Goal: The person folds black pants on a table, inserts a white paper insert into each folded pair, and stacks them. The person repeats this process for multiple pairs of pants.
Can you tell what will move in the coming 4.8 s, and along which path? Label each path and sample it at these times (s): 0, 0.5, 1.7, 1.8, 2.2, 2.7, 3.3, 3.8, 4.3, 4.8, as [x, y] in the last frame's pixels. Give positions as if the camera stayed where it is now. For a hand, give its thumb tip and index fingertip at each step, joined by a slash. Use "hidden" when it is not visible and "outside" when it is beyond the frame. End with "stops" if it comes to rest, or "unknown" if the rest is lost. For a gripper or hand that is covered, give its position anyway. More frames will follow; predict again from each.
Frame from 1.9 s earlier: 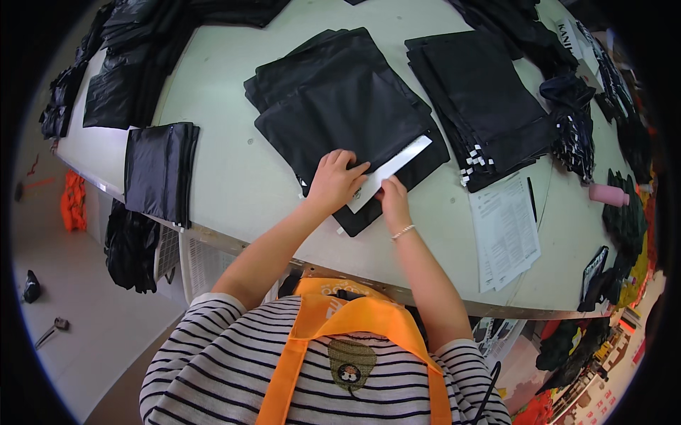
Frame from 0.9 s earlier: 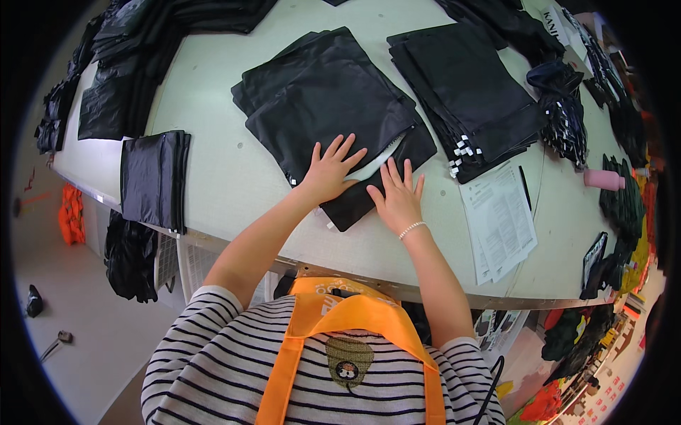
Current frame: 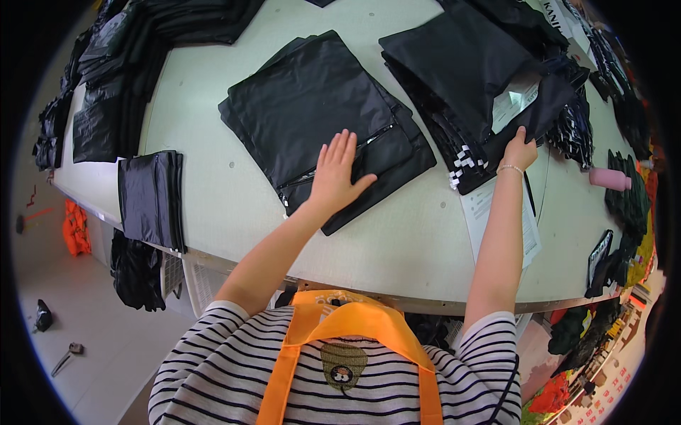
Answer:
black zippered fabric piece: [479, 69] [469, 85] stops
black zippered fabric piece: [314, 117] [328, 121] [314, 118] [316, 117] [315, 107] [321, 126] [321, 124] [318, 127] [326, 128] [327, 129]
glossy white printed sheet: [484, 218] [499, 228] [485, 222] [459, 219] [393, 213] [377, 164] [374, 164] [350, 185] [353, 184] [355, 180]
left hand: [369, 174]/[349, 132] [327, 168]/[321, 145] [327, 158]/[326, 151] [327, 154]/[327, 148] [329, 151]/[331, 143] [348, 179]/[350, 172] [353, 184]/[368, 168] [341, 173]/[350, 148] [323, 208]/[317, 187] [326, 206]/[321, 202]
right hand: [520, 126]/[520, 128] [506, 270]/[513, 278] [493, 295]/[494, 281] [473, 288]/[473, 270] [433, 272]/[426, 263] [339, 186]/[339, 181] [390, 198]/[390, 193] [365, 178]/[381, 143] [372, 209]/[380, 199] [364, 206]/[370, 212]

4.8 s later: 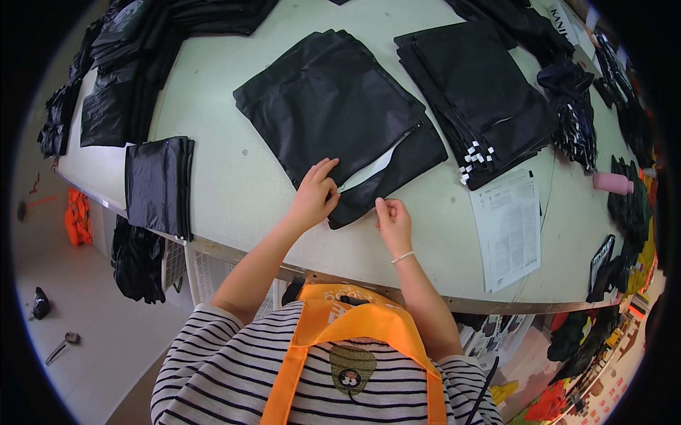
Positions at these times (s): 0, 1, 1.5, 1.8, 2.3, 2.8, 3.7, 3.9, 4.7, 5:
black zippered fabric piece: [340, 122] [458, 86] [485, 85] stops
black zippered fabric piece: hidden [327, 116] [327, 116] [327, 116] [324, 114] [325, 131] [322, 133] [323, 134] [353, 149] [423, 118]
glossy white printed sheet: [367, 172] [505, 113] [530, 127] stops
glossy white printed sheet: [508, 229] [508, 229] [503, 229] [508, 231] [451, 230] [383, 191] [378, 165] [384, 161] [445, 164] [468, 165]
left hand: [338, 197]/[333, 192] [353, 172]/[352, 143] [370, 178]/[368, 146] [372, 184]/[364, 147] [342, 160]/[343, 151] [355, 172]/[356, 163] [357, 177]/[373, 163] [362, 182]/[377, 164] [372, 184]/[378, 168] [349, 166]/[346, 142]
right hand: [376, 198]/[381, 204] [519, 134]/[520, 131] [522, 248]/[532, 254] [507, 280]/[510, 285] [495, 281]/[491, 273] [383, 201]/[387, 196] [401, 187]/[402, 182] [385, 196]/[390, 184] [399, 201]/[401, 203] [494, 161]/[498, 157]

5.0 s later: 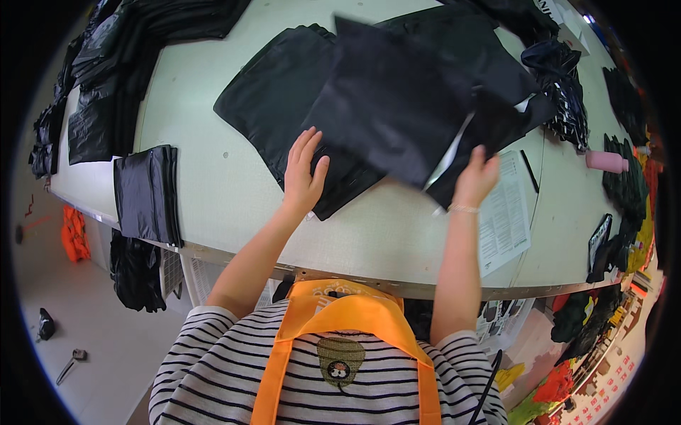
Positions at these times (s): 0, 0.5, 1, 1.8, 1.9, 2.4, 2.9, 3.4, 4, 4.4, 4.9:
black zippered fabric piece: [404, 106] [476, 76] [476, 76] [476, 76] [476, 76] [476, 76] [476, 76] [476, 76] [476, 76] [476, 76] hidden
black zippered fabric piece: [279, 106] [279, 106] [279, 106] [310, 130] [311, 127] [315, 126] [312, 130] [315, 135] [332, 136] [404, 103] [470, 72]
glossy white printed sheet: [504, 212] [504, 212] [495, 216] [410, 246] [403, 231] [361, 172] [365, 161] [358, 182] [362, 184] [466, 150] hidden
left hand: [330, 161]/[325, 136] [344, 155]/[337, 125] [340, 183]/[340, 160] [330, 169]/[327, 166] [332, 173]/[329, 170] [340, 179]/[338, 176] [344, 181]/[360, 163] [347, 183]/[360, 164] [350, 178]/[356, 153] [316, 152]/[311, 127] [343, 175]/[337, 142]
right hand: [480, 146]/[485, 142] [540, 167]/[545, 168] [502, 257]/[501, 263] [477, 252]/[475, 246] [463, 240]/[461, 233] [357, 169]/[357, 167] [370, 180]/[371, 173] [364, 175]/[369, 142] [377, 189]/[387, 183] [475, 140]/[484, 139] [526, 152]/[527, 153]

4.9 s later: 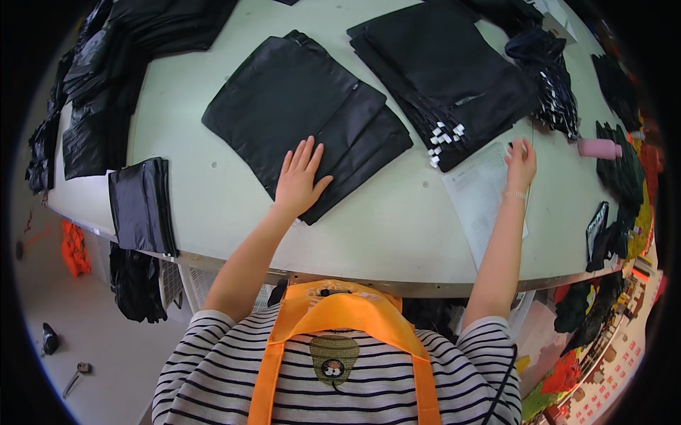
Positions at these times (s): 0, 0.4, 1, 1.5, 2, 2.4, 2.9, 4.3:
black zippered fabric piece: [293, 112] [293, 112] [299, 137] [288, 131] [293, 137] [281, 138] [280, 141] [333, 156]
glossy white printed sheet: [477, 202] [485, 206] [509, 219] [398, 222] [344, 166] [332, 164] [341, 144] hidden
left hand: [328, 177]/[320, 146] [320, 192]/[314, 172] [317, 169]/[313, 168] [307, 167]/[302, 166] [322, 172]/[317, 171] [325, 174]/[334, 152] [326, 179]/[338, 159] [329, 183]/[323, 155]
right hand: [513, 141]/[514, 142] [495, 250]/[498, 255] [529, 257]/[526, 254] [460, 242]/[452, 239] [333, 176]/[333, 178] [356, 170]/[347, 160] [361, 175]/[360, 171] [394, 172]/[399, 168]

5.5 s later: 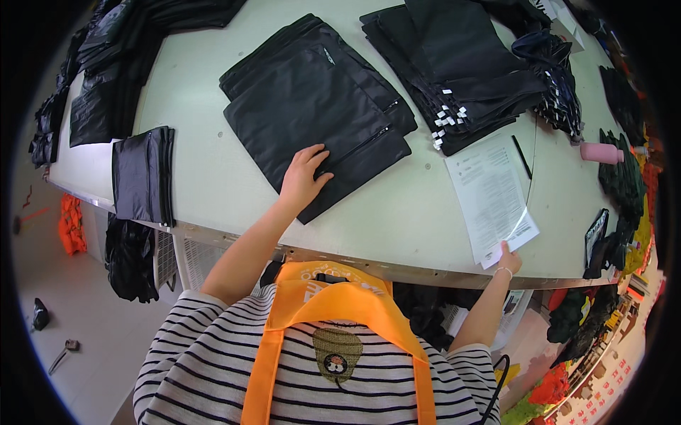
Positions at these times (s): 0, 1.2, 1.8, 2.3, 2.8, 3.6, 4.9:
black zippered fabric piece: [311, 122] [304, 127] [307, 126] [310, 125] [329, 110] [455, 51] [455, 51]
black zippered fabric piece: hidden hidden hidden hidden [257, 72] [257, 72] [312, 118]
glossy white printed sheet: [493, 202] [356, 161] [357, 153] [370, 137] [368, 146] hidden hidden
glossy white printed sheet: hidden [488, 197] [488, 197] [488, 197] [488, 197] [486, 197] [363, 155]
left hand: [329, 175]/[327, 153] [338, 167]/[338, 157] [335, 168]/[353, 150] [336, 165]/[339, 137] [356, 137]/[362, 111] [340, 162]/[332, 126] [343, 151]/[347, 132]
right hand: [503, 240]/[504, 249] [350, 157]/[345, 161] [363, 183]/[365, 179] [338, 185]/[349, 151] [382, 151]/[389, 146] [494, 232]/[509, 239] [356, 156]/[355, 156]

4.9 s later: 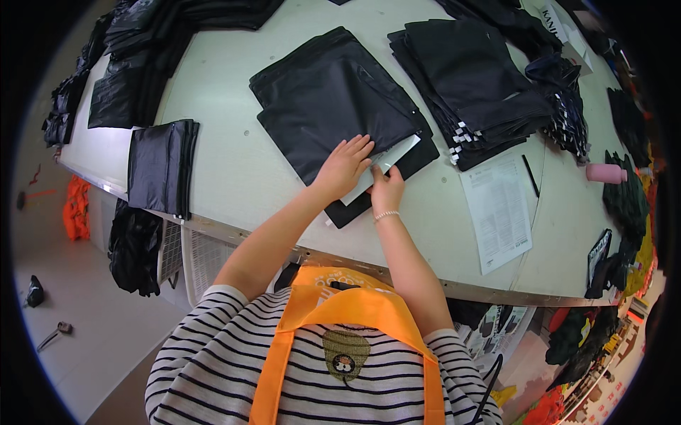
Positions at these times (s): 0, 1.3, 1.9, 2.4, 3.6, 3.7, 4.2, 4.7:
black zippered fabric piece: [340, 125] [342, 125] [472, 61] [473, 83] stops
black zippered fabric piece: hidden hidden [338, 108] [338, 108] [335, 101] [337, 96] [323, 93] [333, 105]
glossy white printed sheet: [497, 214] [497, 214] [497, 214] [494, 210] [430, 213] [420, 191] [395, 157] [372, 140]
left hand: [366, 160]/[370, 142] [351, 163]/[358, 139] [352, 147]/[345, 120] [353, 149]/[351, 125] [353, 139]/[353, 128] [354, 142]/[356, 131] [342, 139]/[343, 126] [353, 150]/[355, 135]
right hand: [377, 165]/[375, 166] [392, 187]/[405, 179] [500, 108]/[499, 111] [507, 248]/[516, 254] [486, 248]/[483, 242] [469, 229]/[466, 223] [430, 186]/[431, 180] [373, 154]/[370, 147]

